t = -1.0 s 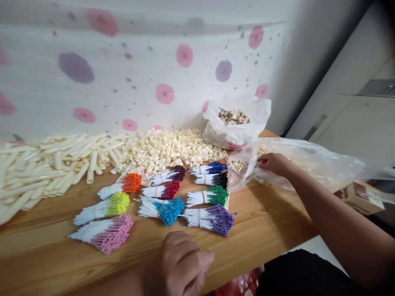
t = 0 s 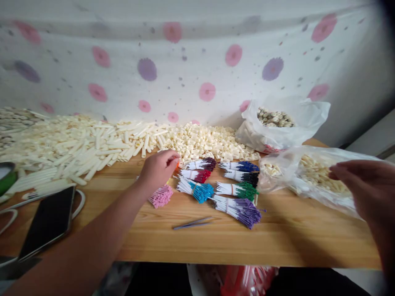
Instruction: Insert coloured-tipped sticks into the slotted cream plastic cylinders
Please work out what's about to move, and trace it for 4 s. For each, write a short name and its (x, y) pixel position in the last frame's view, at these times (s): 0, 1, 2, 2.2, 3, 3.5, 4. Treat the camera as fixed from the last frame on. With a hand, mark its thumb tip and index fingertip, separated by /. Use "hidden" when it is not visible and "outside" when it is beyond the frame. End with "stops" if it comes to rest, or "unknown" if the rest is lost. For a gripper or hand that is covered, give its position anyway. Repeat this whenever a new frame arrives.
slotted cream plastic cylinder: hidden hidden hidden hidden (216, 193) (237, 192) (245, 208)
left hand: (175, 162)/(180, 161) (194, 168)/(195, 165) (145, 154)/(144, 155) unknown
right hand: (332, 169)/(336, 165) (255, 197)/(253, 197) (281, 184)/(281, 184) (287, 181)/(289, 184) (218, 199)/(221, 196) (246, 191)/(246, 186) (254, 205)/(251, 195)

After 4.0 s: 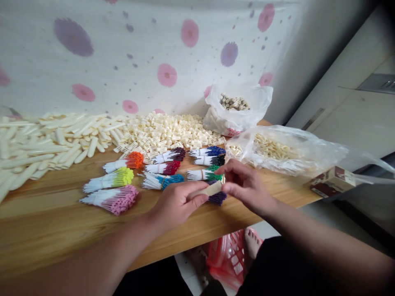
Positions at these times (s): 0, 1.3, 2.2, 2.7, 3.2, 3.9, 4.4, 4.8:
slotted cream plastic cylinder: (210, 190) (209, 198) (214, 213) (217, 222) (225, 225) (215, 216) (192, 196) (181, 199)
left hand: (205, 198)/(212, 189) (208, 199)/(207, 199) (221, 223)/(219, 221) (228, 233)/(229, 239) (231, 237)/(227, 241) (223, 220)/(221, 221) (201, 205)/(186, 210) (198, 217)/(202, 214)
right hand: (216, 184)/(214, 176) (208, 169)/(201, 171) (218, 201)/(229, 216) (225, 214)/(237, 228) (225, 235)/(233, 223) (219, 210)/(227, 215) (222, 187)/(213, 181) (197, 209)/(194, 209)

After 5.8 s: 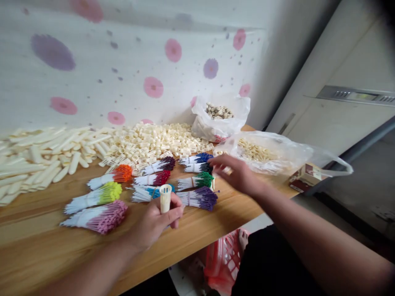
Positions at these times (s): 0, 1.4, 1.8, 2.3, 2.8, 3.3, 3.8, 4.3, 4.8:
slotted cream plastic cylinder: (165, 200) (159, 198) (145, 192) (157, 193) (171, 202) (169, 204) (167, 201) (165, 201) (179, 214)
small cream plastic insert: hidden (180, 217) (174, 198) (177, 201) (183, 204) (185, 218) (184, 212) (182, 220) (180, 216)
left hand: (184, 208)/(179, 211) (180, 206)/(177, 203) (170, 196)/(164, 194) (179, 202)/(175, 201) (182, 209)/(179, 215) (185, 220)/(180, 227) (185, 216)/(177, 222) (180, 223)/(176, 226) (180, 218)/(175, 229)
right hand: (214, 170)/(210, 163) (182, 211)/(169, 200) (189, 193)/(188, 194) (186, 197)/(183, 199) (186, 201)/(190, 204) (189, 214)/(197, 218) (191, 212)/(193, 217) (189, 222)/(190, 223) (186, 212)/(190, 218)

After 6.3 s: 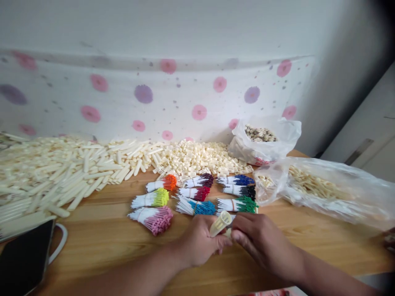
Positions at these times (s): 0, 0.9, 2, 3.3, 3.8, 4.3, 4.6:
slotted cream plastic cylinder: (220, 224) (217, 221) (221, 226) (201, 207) (152, 170) (169, 182) (172, 187)
orange-tipped stick: hidden hidden hidden hidden hidden (177, 194) (185, 189)
left hand: (237, 243)/(221, 245) (232, 241)/(220, 241) (225, 238)/(216, 243) (208, 205)/(202, 219) (160, 174)/(160, 176) (176, 188)/(176, 188) (185, 194)/(183, 201)
right hand: (232, 234)/(235, 242) (232, 228)/(235, 238) (228, 222)/(231, 236) (192, 180)/(192, 183) (167, 185)/(170, 181) (190, 188)/(189, 192) (190, 190)/(188, 186)

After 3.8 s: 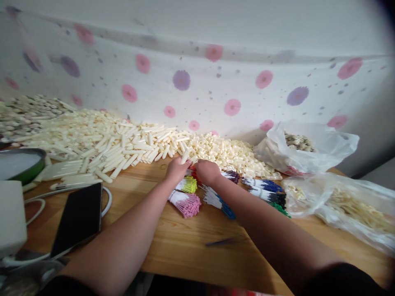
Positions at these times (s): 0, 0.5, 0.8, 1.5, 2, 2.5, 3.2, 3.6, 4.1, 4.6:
slotted cream plastic cylinder: (185, 156) (202, 171) (208, 176) (204, 180) (210, 189) (212, 194) (220, 184) (221, 183) (186, 154) (183, 154)
orange-tipped stick: hidden (211, 184) (221, 181) (232, 188) (251, 192) (243, 195) (232, 188) (229, 185) hidden hidden
left hand: (192, 161)/(190, 163) (210, 178)/(208, 178) (222, 186)/(217, 192) (222, 189)/(220, 191) (219, 191)/(217, 194) (221, 194)/(217, 196) (222, 188)/(219, 184) (221, 187)/(218, 179) (184, 154)/(189, 160) (181, 153)/(188, 162)
right hand: (195, 173)/(197, 169) (224, 181)/(223, 184) (227, 184)/(224, 178) (243, 190)/(243, 190) (260, 200)/(259, 200) (249, 198)/(245, 200) (237, 188)/(236, 190) (235, 185)/(232, 188) (199, 185)/(197, 189) (188, 183)/(187, 184)

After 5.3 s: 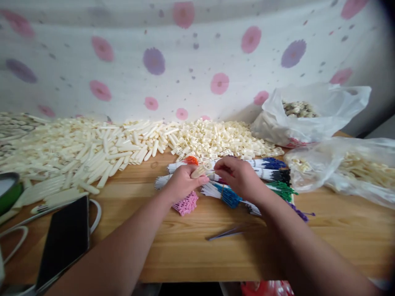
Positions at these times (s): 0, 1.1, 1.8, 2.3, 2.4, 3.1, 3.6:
slotted cream plastic cylinder: (198, 172) (199, 180) (207, 175) (206, 167) (205, 167) (184, 155) (187, 155)
orange-tipped stick: hidden hidden (210, 179) (207, 171) (207, 171) hidden hidden
yellow-tipped stick: (212, 172) (247, 190) (215, 173) (204, 169) (203, 169) hidden hidden
left hand: (209, 179)/(203, 183) (208, 177)/(208, 179) (206, 179)/(211, 171) (208, 173)/(204, 165) (207, 172)/(203, 165) (180, 155)/(189, 160) (183, 156)/(190, 162)
right hand: (217, 172)/(215, 172) (261, 197)/(246, 197) (223, 178)/(219, 177) (219, 169)/(215, 173) (218, 169)/(213, 172) (188, 192)/(191, 195) (190, 192)/(191, 196)

